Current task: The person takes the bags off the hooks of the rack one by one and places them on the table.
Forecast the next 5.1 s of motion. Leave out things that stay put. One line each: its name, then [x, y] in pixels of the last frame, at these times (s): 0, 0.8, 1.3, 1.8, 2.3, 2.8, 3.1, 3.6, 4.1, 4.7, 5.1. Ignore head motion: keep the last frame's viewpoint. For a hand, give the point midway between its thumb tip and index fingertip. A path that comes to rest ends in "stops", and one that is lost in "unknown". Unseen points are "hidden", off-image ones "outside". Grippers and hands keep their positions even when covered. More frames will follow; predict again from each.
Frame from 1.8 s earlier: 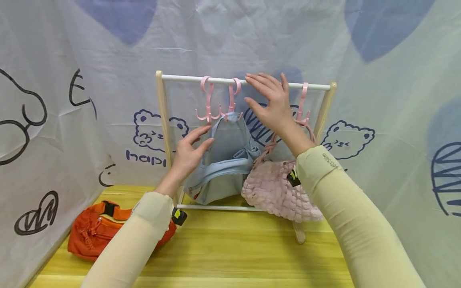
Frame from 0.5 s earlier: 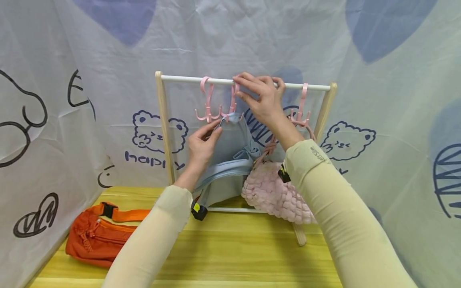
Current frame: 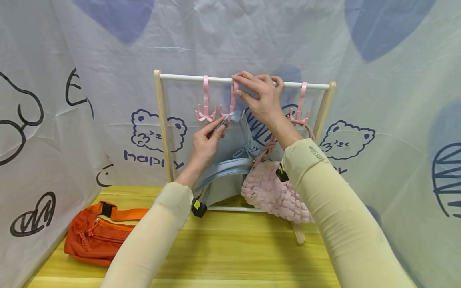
pink plastic multi-prong hook: [206, 104] [205, 103] [200, 103] [198, 102] [198, 102] [198, 101] [182, 102] stops
left hand: [223, 123] [220, 120] [221, 118] [221, 116] [224, 114] [227, 111] [228, 109] [230, 107] [231, 108] [229, 110] [228, 112]

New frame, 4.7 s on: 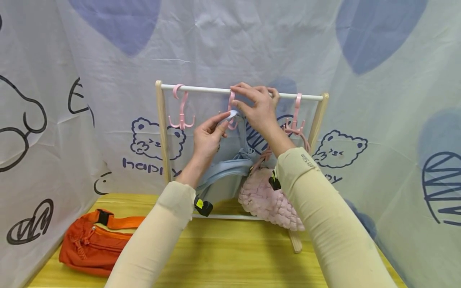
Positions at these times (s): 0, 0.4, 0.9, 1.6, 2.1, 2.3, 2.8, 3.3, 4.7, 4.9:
light blue handbag: [220, 177] [220, 178] [220, 179] [218, 181] [216, 183] [214, 183] [212, 187] [210, 190] [207, 211] [212, 216]
left hand: [227, 119] [226, 121] [225, 122] [221, 125] [216, 125] [213, 125] [208, 127] [205, 130] [195, 142] [198, 145]
right hand: [231, 97] [231, 97] [231, 97] [230, 97] [230, 97] [230, 97] [230, 97] [232, 98] [249, 160] [249, 170]

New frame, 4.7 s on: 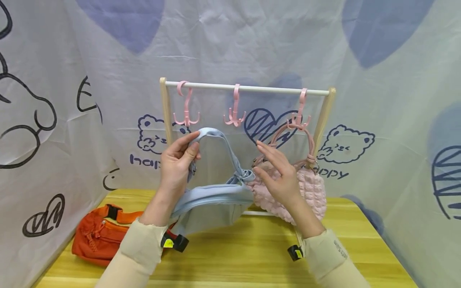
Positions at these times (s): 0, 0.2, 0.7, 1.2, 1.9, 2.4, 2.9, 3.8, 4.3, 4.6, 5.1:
light blue handbag: [211, 207] [216, 212] [227, 220] [232, 224] [241, 236] [242, 235] [239, 233] [234, 234] [230, 237] [226, 240] [225, 240]
left hand: [199, 139] [202, 142] [212, 149] [218, 155] [219, 162] [220, 175] [221, 189] [216, 191] [210, 191] [207, 193] [207, 195]
right hand: [253, 157] [254, 167] [254, 192] [259, 198] [264, 198] [267, 195] [266, 194] [260, 195] [252, 196] [248, 197] [246, 199]

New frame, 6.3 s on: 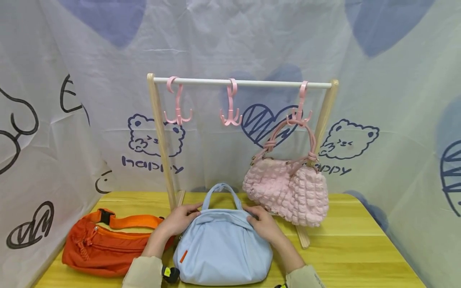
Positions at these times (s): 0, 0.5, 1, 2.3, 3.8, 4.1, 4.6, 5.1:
light blue handbag: [223, 248] [223, 249] [224, 250] [232, 258] stops
left hand: [202, 204] [202, 204] [201, 204] [206, 190] [248, 156] [256, 147] [263, 135] [275, 128]
right hand: [244, 208] [244, 208] [244, 207] [260, 185] [299, 136] [303, 117] [300, 97] [298, 92]

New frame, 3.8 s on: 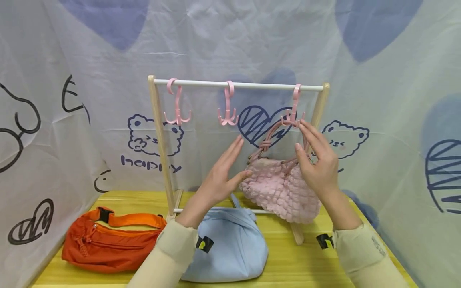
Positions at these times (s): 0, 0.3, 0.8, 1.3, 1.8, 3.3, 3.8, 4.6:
left hand: [244, 155] [251, 146] [259, 135] [270, 128] [272, 124] [275, 124] [275, 121] [275, 115]
right hand: [293, 136] [296, 118] [293, 99] [291, 94] stops

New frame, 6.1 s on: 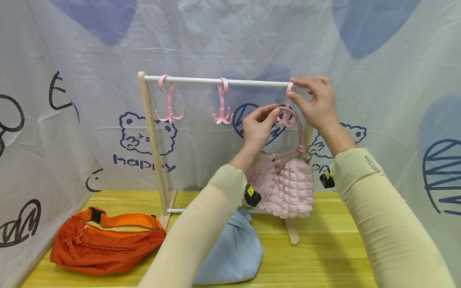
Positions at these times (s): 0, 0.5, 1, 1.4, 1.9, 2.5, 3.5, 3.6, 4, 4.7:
pink quilted handbag: [277, 185] [277, 184] [277, 184] [275, 185] [273, 187] [264, 193] [250, 202] stops
left hand: [274, 109] [276, 109] [275, 109] [271, 109] [267, 105] [254, 109] [237, 116] [236, 117] [234, 120] [236, 123]
right hand: [286, 90] [286, 90] [286, 90] [285, 90] [285, 90] [289, 88] [296, 130] [296, 135] [284, 158] [269, 175]

